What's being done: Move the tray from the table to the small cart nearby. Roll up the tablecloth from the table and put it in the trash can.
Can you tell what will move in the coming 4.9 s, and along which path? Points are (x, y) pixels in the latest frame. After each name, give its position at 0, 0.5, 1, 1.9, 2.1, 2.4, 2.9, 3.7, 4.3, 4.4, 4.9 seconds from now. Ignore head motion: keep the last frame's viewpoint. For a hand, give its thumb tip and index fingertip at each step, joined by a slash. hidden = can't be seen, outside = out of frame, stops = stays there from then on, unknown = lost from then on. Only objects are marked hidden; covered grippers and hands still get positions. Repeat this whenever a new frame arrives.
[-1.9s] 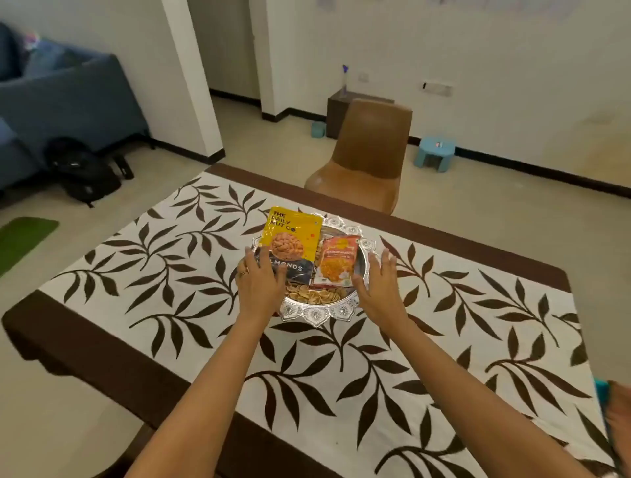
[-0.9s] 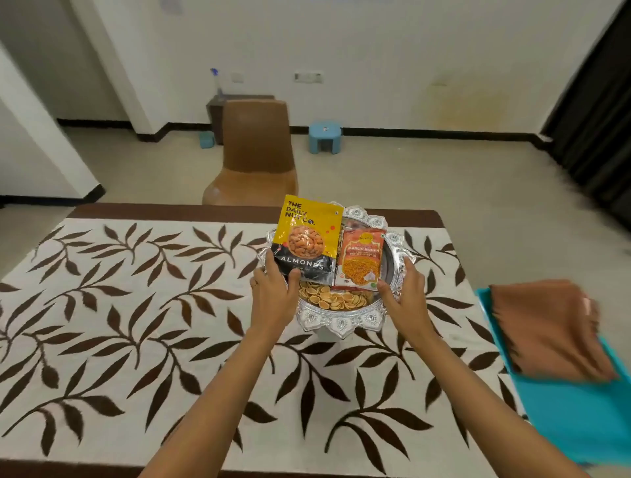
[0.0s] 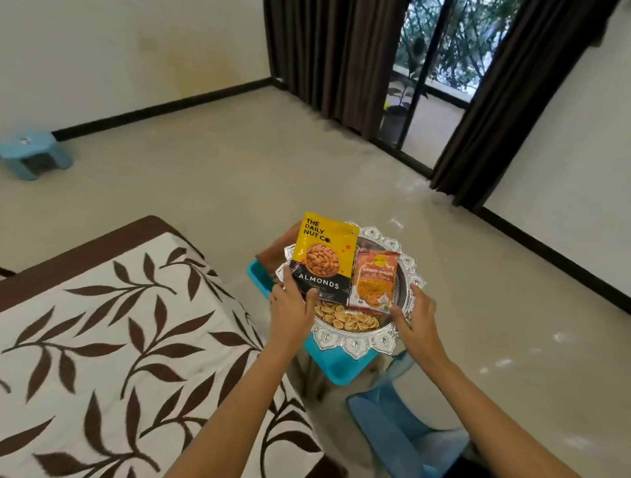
ornate silver tray with snacks: (352, 292) (350, 321) (352, 320) (352, 301) stops
brown and white leaf-patterned tablecloth: (128, 365) (128, 365) (128, 365) (128, 365) (128, 365) outside (28, 476) (63, 442) (43, 452) (43, 451) (24, 459)
left hand: (314, 286)/(286, 265) (322, 312)/(304, 296) (326, 314)/(305, 293) outside outside outside outside outside outside outside outside
right hand: (393, 304)/(405, 283) (380, 320)/(392, 311) (382, 322)/(392, 310) outside/(208, 465) outside/(239, 468) outside/(240, 457) (95, 471)/(145, 412) outside outside outside outside

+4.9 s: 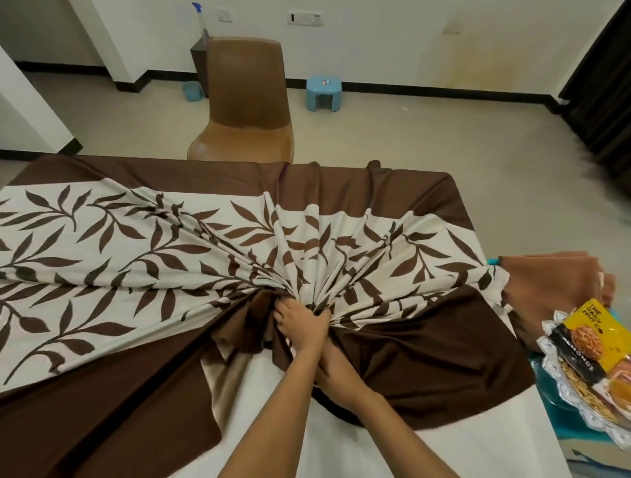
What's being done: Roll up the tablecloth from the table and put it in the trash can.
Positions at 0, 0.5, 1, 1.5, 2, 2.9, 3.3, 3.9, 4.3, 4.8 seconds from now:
brown and white leaf-patterned tablecloth: (261, 281) (254, 280) (218, 284) (198, 292) (193, 302) (222, 296) (216, 303) (204, 308) (248, 286) (265, 278)
left hand: (332, 305)/(284, 300) (302, 315)/(299, 286) (307, 339)/(322, 330) (291, 351)/(270, 336) (276, 318)/(290, 343) (324, 335)/(315, 307) (310, 351)/(322, 328) (292, 342)/(308, 345) (276, 294)/(274, 280) (353, 292)/(295, 274)
right hand: (301, 355)/(298, 325) (400, 321)/(450, 350) (295, 280)/(321, 246) (303, 301)/(288, 282) (319, 307)/(307, 285) (359, 315)/(376, 304) (346, 272)/(376, 276) (299, 308)/(286, 293) (333, 301)/(327, 281) (314, 343)/(314, 314)

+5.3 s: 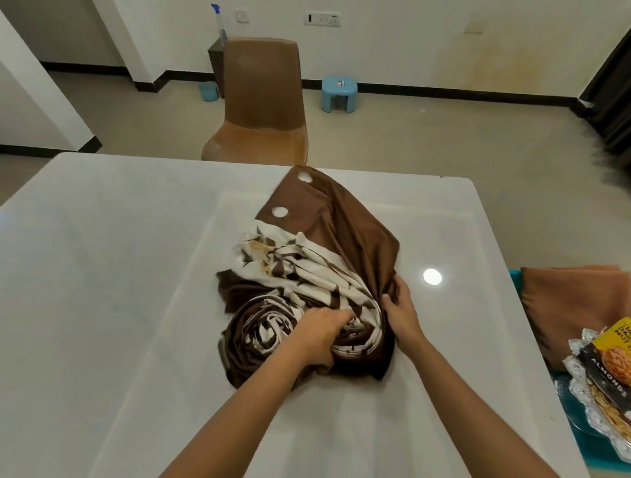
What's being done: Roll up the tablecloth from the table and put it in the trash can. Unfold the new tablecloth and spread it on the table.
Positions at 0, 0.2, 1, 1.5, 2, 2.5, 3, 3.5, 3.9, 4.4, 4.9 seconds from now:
brown and white leaf-patterned tablecloth: (311, 291) (326, 308) (339, 333) (374, 342) (522, 353) outside outside outside outside outside hidden
left hand: (329, 363)/(349, 325) (318, 376)/(361, 365) (303, 316)/(299, 304) (370, 293)/(368, 297) (575, 345)/(542, 324) outside outside outside outside outside/(618, 371) (581, 301)/(554, 304)
right hand: (381, 294)/(390, 275) (370, 278)/(376, 265) (343, 301)/(340, 288) (374, 294)/(376, 282) (562, 370)/(573, 324) outside outside outside outside outside outside

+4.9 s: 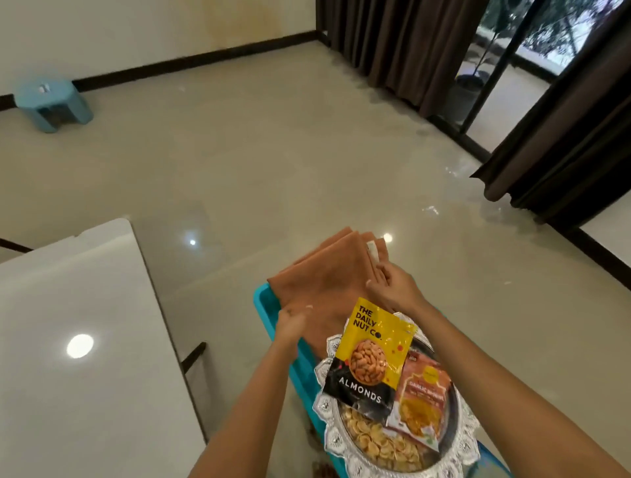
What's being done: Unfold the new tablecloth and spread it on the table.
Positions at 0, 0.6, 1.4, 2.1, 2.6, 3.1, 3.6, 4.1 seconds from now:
plain orange-brown tablecloth: (330, 281) (332, 284) (7, 184) hidden outside outside outside outside
left hand: (315, 305)/(305, 311) (299, 283)/(298, 284) unknown
right hand: (366, 282)/(370, 264) (369, 275)/(366, 273) outside unknown

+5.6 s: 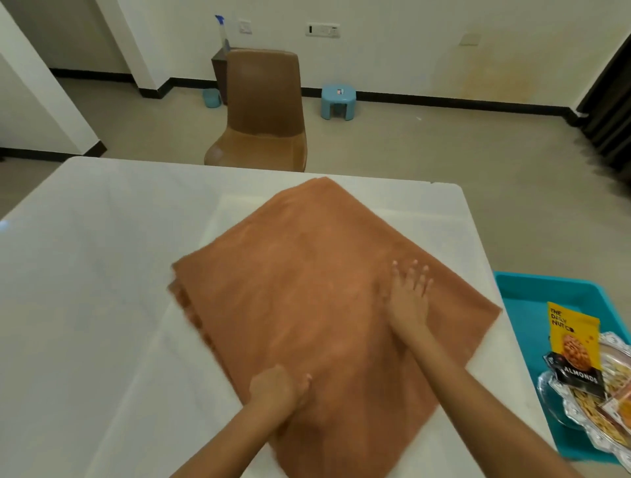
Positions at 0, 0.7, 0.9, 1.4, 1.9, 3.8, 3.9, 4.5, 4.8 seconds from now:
plain orange-brown tablecloth: (330, 310) (321, 296) (325, 291) (328, 294) (331, 293) (272, 295) (270, 297) (282, 294) (329, 305)
left hand: (307, 368)/(282, 369) (264, 325)/(234, 306) (227, 338)/(187, 333) (220, 335)/(210, 340) (257, 312)/(235, 305) unknown
right hand: (380, 290)/(400, 262) (373, 304)/(395, 278) (293, 355)/(310, 305) (222, 405)/(235, 328) (475, 242)/(471, 238) (488, 271)/(495, 265) (462, 277)/(482, 267) (392, 278)/(390, 270) (578, 263)/(578, 264)

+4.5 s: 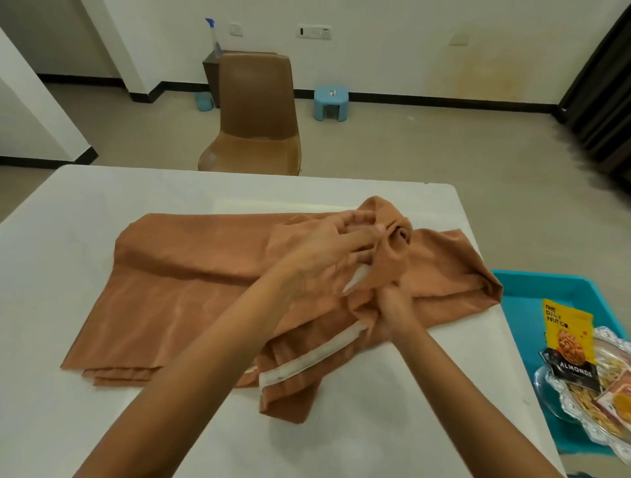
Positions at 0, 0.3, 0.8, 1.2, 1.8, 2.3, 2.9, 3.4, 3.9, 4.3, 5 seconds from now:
plain orange-brown tablecloth: (281, 301) (327, 309) (291, 307) (239, 314) (229, 347) (279, 328) (296, 313) (304, 316) (384, 320) (389, 321) (393, 330)
left hand: (372, 234)/(372, 226) (279, 281)/(259, 266) (249, 341)/(221, 306) (200, 362)/(155, 343) (265, 373)/(238, 366) (313, 394)/(285, 347) (331, 355)/(305, 331) (330, 347)/(305, 313) (294, 323)/(270, 302) (333, 343)/(309, 312) (277, 340)/(264, 318)
right hand: (389, 281)/(387, 273) (568, 262)/(569, 264) (425, 348)/(467, 334) (359, 304)/(384, 270) (306, 331)/(324, 292) (323, 335)/(348, 299) (377, 319)/(394, 300) (400, 302)/(391, 290) (592, 310)/(592, 305) (400, 354)/(420, 325) (451, 366)/(467, 341)

